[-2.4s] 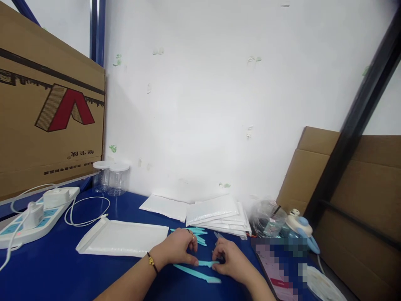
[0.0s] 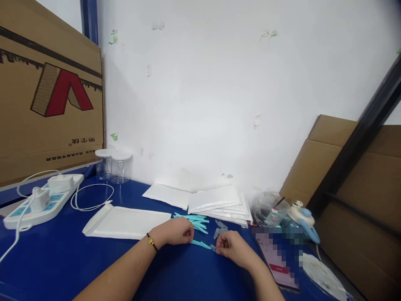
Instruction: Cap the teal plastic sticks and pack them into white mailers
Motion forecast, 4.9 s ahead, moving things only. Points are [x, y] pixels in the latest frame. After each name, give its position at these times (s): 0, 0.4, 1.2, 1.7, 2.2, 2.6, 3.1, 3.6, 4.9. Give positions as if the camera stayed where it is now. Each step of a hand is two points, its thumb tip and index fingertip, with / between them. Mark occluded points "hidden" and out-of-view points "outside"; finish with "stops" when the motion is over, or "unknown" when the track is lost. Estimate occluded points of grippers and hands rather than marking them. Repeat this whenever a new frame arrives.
teal plastic stick: [197, 242] [201, 250] [196, 250] stops
teal plastic stick: hidden hidden hidden [195, 222] [200, 239] [195, 241] stops
left hand: [187, 240]/[190, 243] [194, 250]/[196, 250] [187, 223]/[188, 221] [193, 225]/[193, 224] [198, 241]/[197, 237] [189, 225]/[190, 221] [194, 225]/[193, 223] [198, 233]/[197, 229] [193, 227]/[192, 226]
right hand: [220, 252]/[219, 252] [215, 257]/[214, 257] [220, 237]/[218, 238] [216, 229]/[214, 228] [215, 240]/[211, 240] [237, 245]/[237, 246] [218, 233]/[218, 234] [214, 239]/[212, 239] [224, 238]/[221, 238]

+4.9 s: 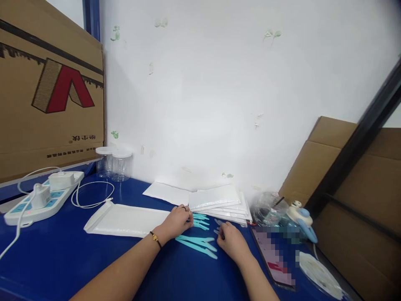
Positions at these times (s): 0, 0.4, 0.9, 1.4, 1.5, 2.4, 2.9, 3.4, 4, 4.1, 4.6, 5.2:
right hand: [223, 236]/[221, 236] [223, 235]/[221, 236] [217, 233]/[215, 235] [231, 230]/[227, 230] [233, 233]/[230, 231] [219, 224]/[219, 223] [219, 223]/[217, 223] [218, 225]/[217, 223] [228, 228]/[226, 229] [228, 229]/[226, 230] [221, 231]/[220, 233] [217, 230]/[218, 229]

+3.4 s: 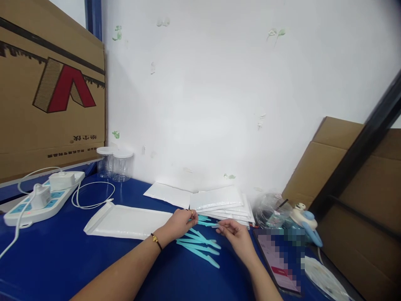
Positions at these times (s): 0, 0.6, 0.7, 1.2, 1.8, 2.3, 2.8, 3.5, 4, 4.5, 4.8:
teal plastic stick: hidden hidden hidden [199, 222] [200, 225] [204, 231] [200, 234] hidden hidden hidden hidden
left hand: [196, 221]/[197, 224] [192, 230]/[194, 228] [191, 229]/[192, 228] [195, 219]/[193, 225] [195, 219]/[194, 226] [199, 226]/[198, 232] [188, 221]/[189, 218] [191, 213]/[190, 218] [192, 206]/[186, 218] [192, 207]/[186, 221] [196, 210]/[187, 223]
right hand: [220, 227]/[219, 225] [230, 231]/[228, 231] [230, 232]/[229, 232] [223, 233]/[222, 235] [220, 232]/[220, 231] [216, 235]/[214, 236] [230, 230]/[228, 230] [225, 225]/[224, 227] [224, 224]/[220, 225] [225, 226]/[219, 223] [221, 230]/[214, 227]

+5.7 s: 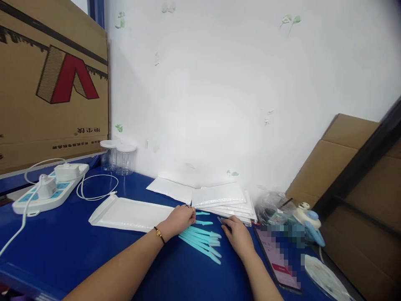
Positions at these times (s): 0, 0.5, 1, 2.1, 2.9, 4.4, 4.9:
teal plastic stick: [201, 213] [201, 213] [201, 213] [199, 213] [204, 210] [208, 217] [206, 228]
left hand: [194, 219]/[193, 222] [196, 216]/[199, 216] [198, 219]/[202, 219] [192, 214]/[193, 211] [194, 211]/[199, 208] [200, 218]/[208, 214] [201, 250]/[205, 224]
right hand: [225, 225]/[221, 223] [220, 231]/[218, 230] [227, 215]/[224, 216] [230, 227]/[225, 219] [228, 218]/[230, 219] [225, 218]/[224, 220] [216, 230]/[216, 231]

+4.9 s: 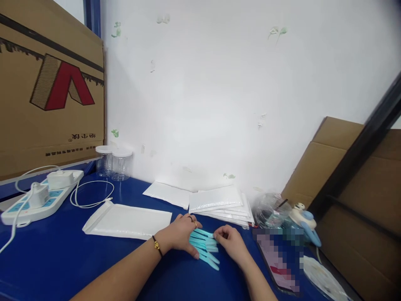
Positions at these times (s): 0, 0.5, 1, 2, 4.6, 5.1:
bunch of teal plastic sticks: [203, 246] [200, 243] [201, 242] [239, 236] hidden outside
white bubble mailer: [128, 222] [128, 222] [128, 222] [126, 224] [192, 260] [194, 260]
left hand: [200, 256]/[203, 229] [199, 254]/[197, 242] [197, 245]/[196, 239] [155, 258]/[177, 210] [189, 237]/[198, 237] [187, 237]/[200, 241]
right hand: [214, 234]/[214, 235] [208, 254]/[201, 241] [207, 250]/[200, 235] [238, 216]/[235, 222] outside outside/[217, 300]

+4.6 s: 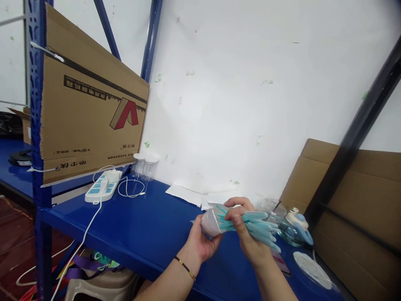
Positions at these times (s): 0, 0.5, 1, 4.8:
white bubble mailer: [212, 221] [213, 220] [217, 221] [171, 224]
left hand: [208, 214]/[213, 216] [206, 213]/[215, 219] [209, 215]/[219, 222] [179, 203]/[173, 198]
right hand: [233, 215]/[227, 222] [231, 214]/[228, 220] [225, 213]/[225, 207] unknown

